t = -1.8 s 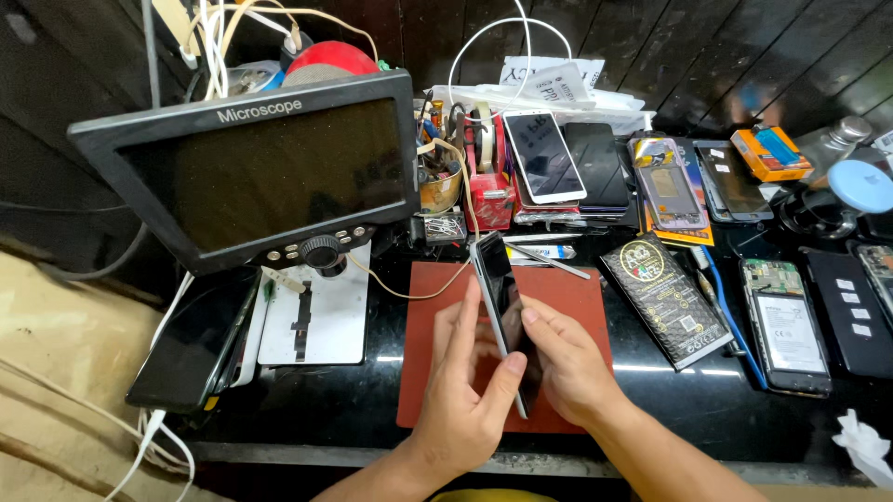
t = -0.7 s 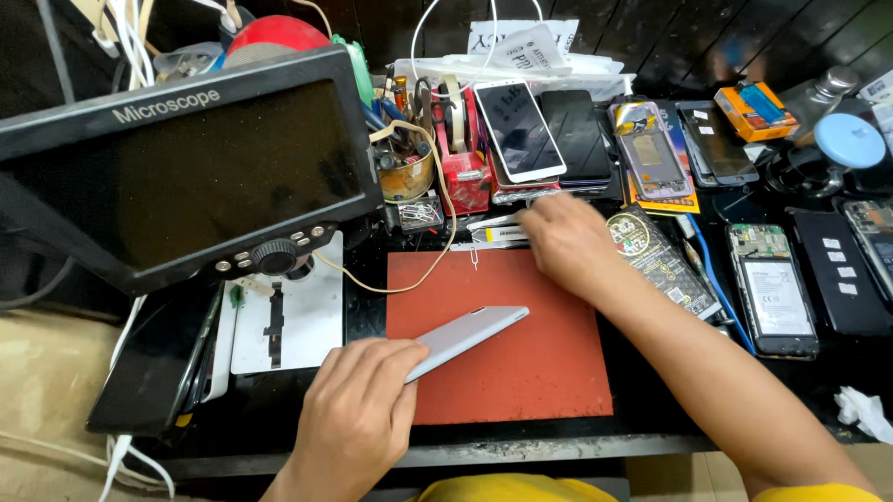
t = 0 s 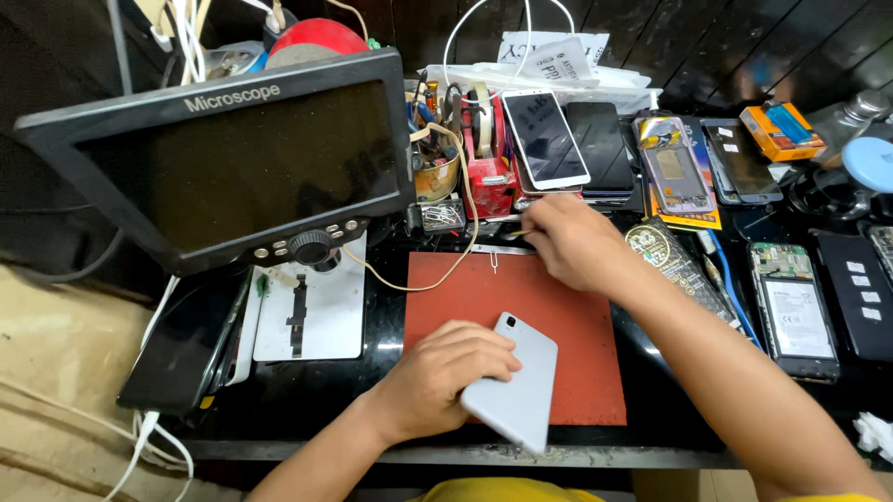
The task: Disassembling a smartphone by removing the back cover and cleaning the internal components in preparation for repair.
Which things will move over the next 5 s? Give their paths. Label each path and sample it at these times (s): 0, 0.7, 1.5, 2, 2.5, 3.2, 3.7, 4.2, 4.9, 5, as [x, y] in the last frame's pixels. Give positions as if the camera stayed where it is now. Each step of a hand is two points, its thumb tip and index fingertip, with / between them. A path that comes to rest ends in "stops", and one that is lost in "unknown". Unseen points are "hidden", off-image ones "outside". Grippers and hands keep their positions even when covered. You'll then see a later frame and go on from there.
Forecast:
smartphone with pale back cover: [512, 381] [501, 252] [490, 257] [492, 259] [495, 261] [519, 274] [492, 256] [499, 263] stops
flat metal pry tool with yellow label: [522, 234] [551, 276] [596, 341] [593, 342] [596, 334] [630, 316] [603, 333] [598, 334] [604, 319] [600, 318]
left hand: [498, 375]/[506, 377] [497, 244]/[485, 216] [493, 246]/[468, 208] [500, 251]/[470, 209] [504, 257]/[468, 211] [526, 269]/[493, 229] [495, 241]/[467, 208] [504, 250]/[475, 212] [504, 263]/[468, 229] [505, 265]/[466, 230]
right hand: [531, 234]/[534, 235] [597, 272]/[558, 260] [548, 325]/[535, 320] [547, 328]/[530, 324] [546, 320]/[532, 316] [565, 293]/[554, 284] [552, 322]/[537, 314] [549, 326]/[536, 328] [561, 309]/[550, 299] [559, 309]/[548, 300]

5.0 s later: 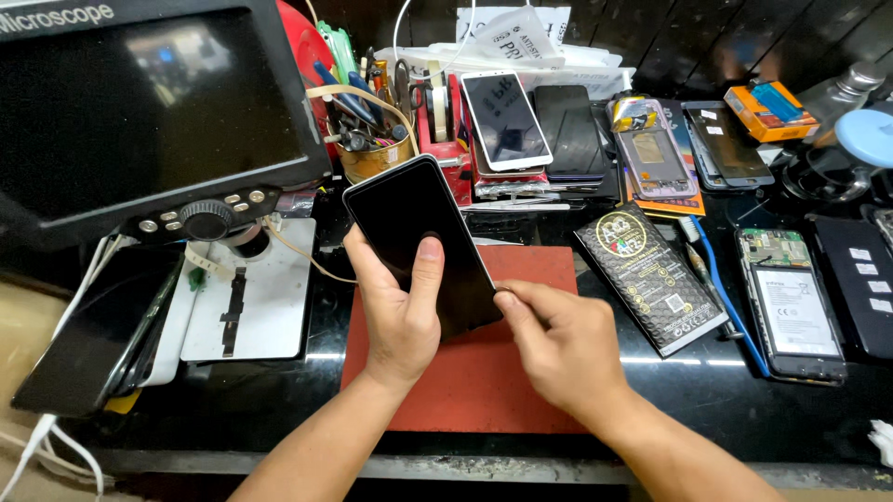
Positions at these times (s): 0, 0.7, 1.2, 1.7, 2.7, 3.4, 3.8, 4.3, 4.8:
smartphone with pale back cover: [424, 247] [433, 258] [445, 260] [466, 274] [480, 279] [497, 281] [459, 269] [489, 303] [486, 316]
flat metal pry tool with yellow label: [504, 290] hidden hidden hidden [551, 276] [564, 270] [572, 266] stops
left hand: [428, 244]/[389, 208] [441, 246]/[403, 216] [456, 254]/[418, 226] [480, 268]/[450, 236] [490, 267]/[464, 229] [512, 307]/[471, 265] [471, 260]/[448, 212] [501, 283]/[497, 256] [504, 286]/[492, 258]
right hand: [504, 301]/[495, 291] [504, 288]/[494, 282] [512, 286]/[497, 282] [529, 277]/[509, 274] [537, 276]/[523, 260] [550, 267]/[536, 294] [566, 263]/[543, 251] [572, 272]/[550, 252] [564, 278]/[549, 254]

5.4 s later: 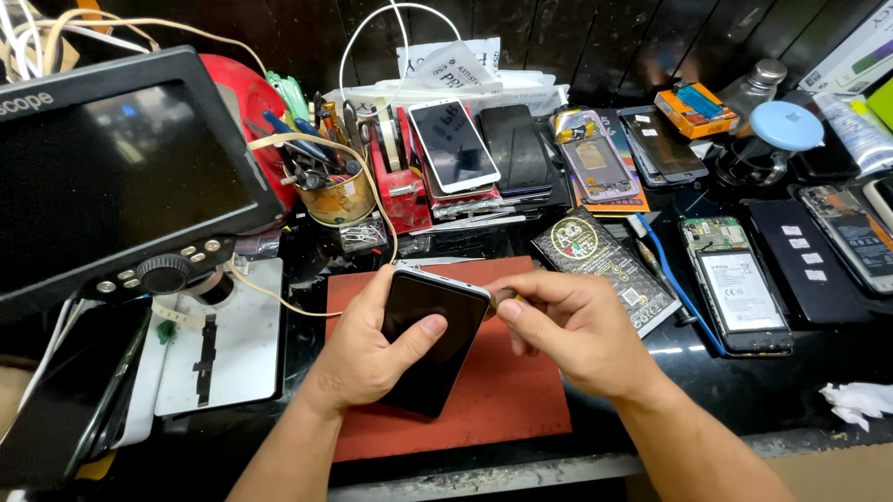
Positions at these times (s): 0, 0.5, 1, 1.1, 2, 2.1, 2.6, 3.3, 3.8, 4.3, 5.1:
smartphone with pale back cover: [428, 342] [428, 352] [429, 349] [429, 346] [409, 332] [409, 332] [409, 335] [412, 345] [407, 343] [408, 342] [398, 350]
flat metal pry tool with yellow label: [512, 298] [509, 314] [508, 318] [508, 319] [505, 327] [506, 326] [505, 325] [518, 301] [511, 312] [512, 317] [507, 322]
left hand: [443, 317]/[433, 300] [447, 338]/[440, 324] [447, 346]/[435, 331] [447, 350]/[425, 337] [464, 352]/[432, 265] [466, 353]/[432, 264] [473, 351]/[441, 268] [479, 361]/[453, 274] [472, 362]/[456, 274] [472, 354]/[457, 273] [457, 374]/[460, 286]
right hand: [507, 307]/[484, 297] [502, 324]/[488, 329] [502, 315]/[491, 303] [500, 316]/[489, 297] [483, 331]/[464, 326] [485, 330]/[463, 325] [482, 329]/[468, 322] [498, 302]/[483, 289] [485, 317]/[470, 309] [491, 324]/[476, 317] [483, 325]/[467, 320]

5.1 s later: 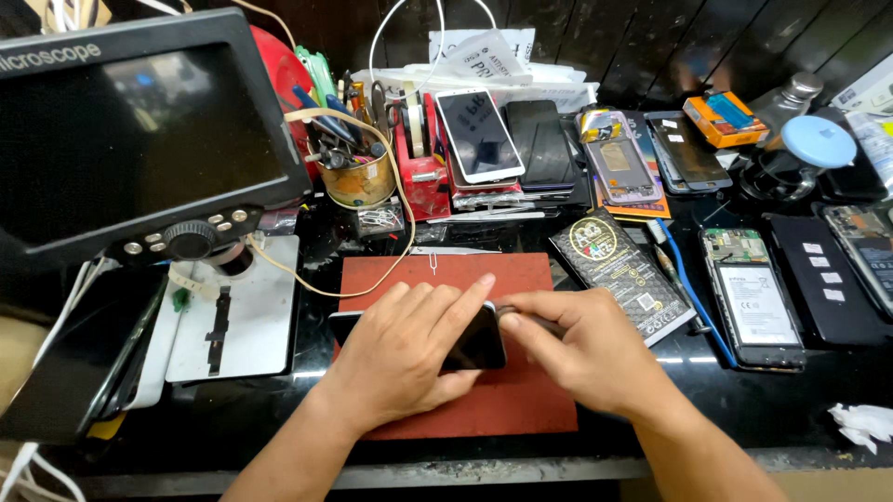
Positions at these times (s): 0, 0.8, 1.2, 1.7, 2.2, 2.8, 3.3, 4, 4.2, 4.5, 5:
smartphone with pale back cover: [420, 339] [421, 344] [416, 344] [419, 351] [430, 344] [426, 269] [390, 249] [391, 250] [392, 251] [386, 255] [395, 258]
flat metal pry tool with yellow label: [532, 319] [523, 315] [524, 314] [526, 312] [528, 310] [531, 300] [496, 310] [492, 317] [492, 315] [490, 311] [479, 311]
left hand: [475, 367]/[488, 280] [474, 372]/[500, 290] [470, 367]/[493, 289] [481, 384]/[497, 294] [479, 404]/[480, 278] [388, 303]/[391, 289] [379, 232]/[387, 234] [389, 239]/[384, 224] [401, 238]/[383, 229] [404, 243]/[378, 244] [417, 244]/[386, 248]
right hand: [508, 320]/[490, 314] [509, 324]/[525, 343] [517, 318]/[519, 324] [507, 328]/[504, 329] [500, 330]/[503, 327] [491, 307]/[490, 293] [485, 314]/[465, 312] [473, 319]/[461, 320] [475, 311]/[458, 315] stops

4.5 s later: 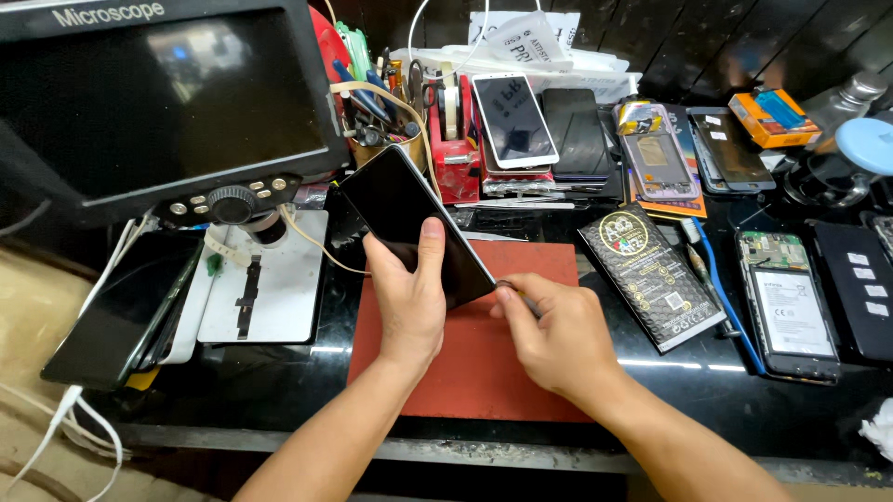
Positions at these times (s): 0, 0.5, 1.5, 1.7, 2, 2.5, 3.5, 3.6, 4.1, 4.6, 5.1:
smartphone with pale back cover: [417, 230] [426, 234] [443, 241] [439, 241] [442, 245] [455, 251] [463, 261] [463, 262] [464, 257] [468, 256] [461, 260]
flat metal pry tool with yellow label: [516, 294] [505, 293] [516, 286] [509, 278] [511, 284] [515, 296] [551, 337] [555, 333] [555, 326] [535, 331] [537, 336]
left hand: [437, 219]/[410, 220] [450, 221]/[418, 224] [460, 234]/[438, 229] [467, 237]/[436, 233] [475, 248]/[437, 235] [466, 251]/[445, 234] [474, 279]/[409, 181] [473, 275]/[403, 184] [485, 278]/[395, 193] [496, 279]/[396, 200] [490, 280]/[390, 202]
right hand: [501, 294]/[491, 289] [500, 296]/[487, 291] [511, 294]/[500, 281] [512, 288]/[502, 276] [508, 291]/[500, 285] [513, 307]/[518, 282] [510, 353]/[496, 305] [514, 349]/[495, 301] [532, 335]/[501, 293] [528, 331]/[501, 288] [530, 328]/[501, 289]

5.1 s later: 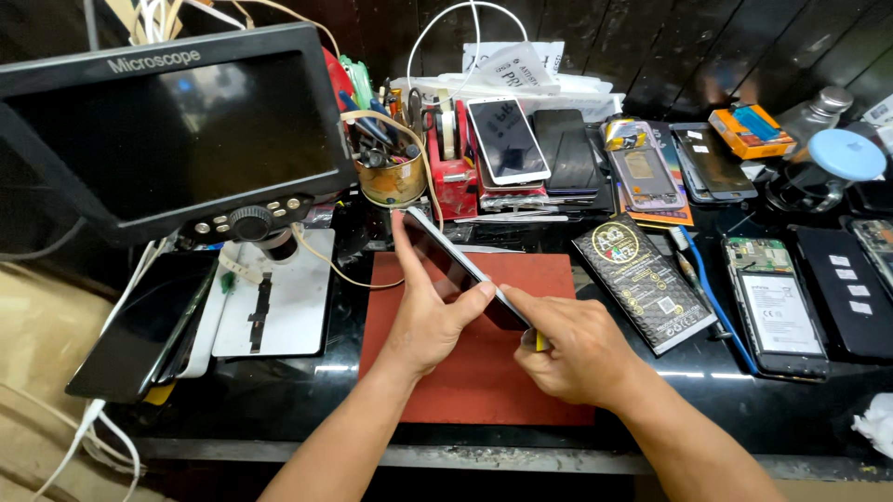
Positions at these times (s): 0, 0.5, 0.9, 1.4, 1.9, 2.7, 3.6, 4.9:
smartphone with pale back cover: [465, 271] [431, 255] [429, 255] [421, 253] [418, 257] [456, 269] [462, 290] [474, 308]
flat metal pry tool with yellow label: [539, 340] [527, 302] [523, 315] hidden hidden [526, 324] [524, 276] [534, 276]
left hand: [492, 289]/[396, 218] [453, 258]/[369, 223] [460, 259]/[356, 220] [469, 265]/[344, 217] [466, 270]/[346, 212] [470, 264]/[400, 208] [471, 267]/[432, 209] [488, 268]/[451, 228]
right hand: [532, 333]/[503, 297] [520, 301]/[499, 290] [500, 312]/[492, 298] [502, 310]/[499, 299] [490, 316]/[484, 299] [525, 332]/[544, 337] [509, 272]/[494, 256] [523, 284]/[507, 259]

